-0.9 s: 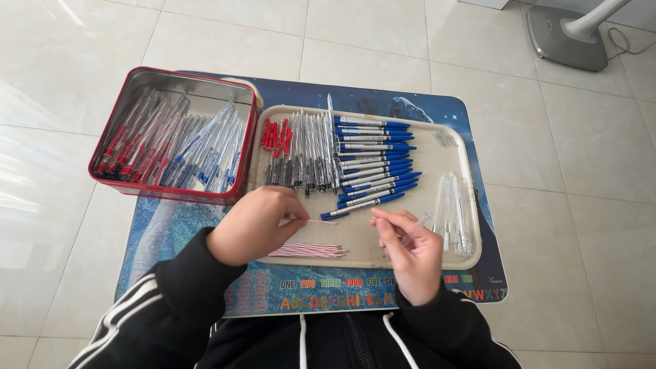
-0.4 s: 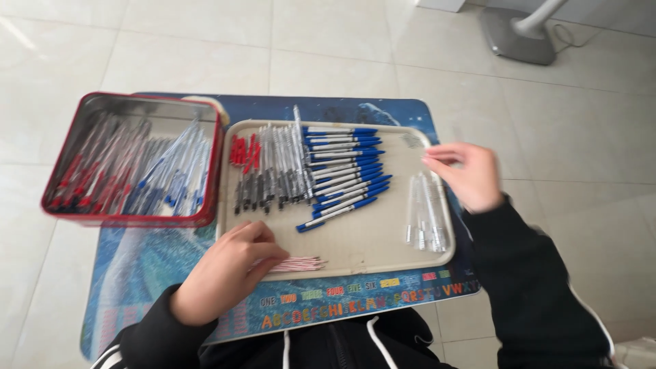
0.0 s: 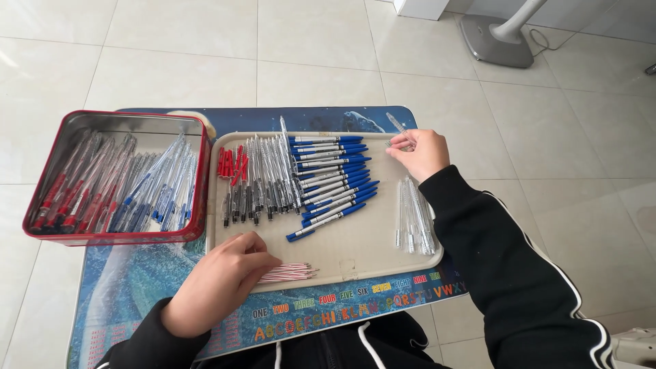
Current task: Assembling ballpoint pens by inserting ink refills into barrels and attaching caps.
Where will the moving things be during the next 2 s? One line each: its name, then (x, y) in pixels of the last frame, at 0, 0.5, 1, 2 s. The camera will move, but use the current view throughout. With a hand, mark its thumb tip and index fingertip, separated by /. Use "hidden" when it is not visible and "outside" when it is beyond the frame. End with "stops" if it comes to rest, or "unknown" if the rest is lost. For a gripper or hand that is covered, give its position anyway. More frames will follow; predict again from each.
clear pen barrel: (402, 131) (437, 206) (419, 206) (414, 223)
left hand: (267, 266)/(277, 267) (262, 266)/(277, 268) (251, 263)/(275, 266) (207, 227)/(220, 222)
right hand: (387, 150)/(393, 147) (442, 212)/(436, 200) (425, 222)/(425, 213) (337, 248)/(329, 243)

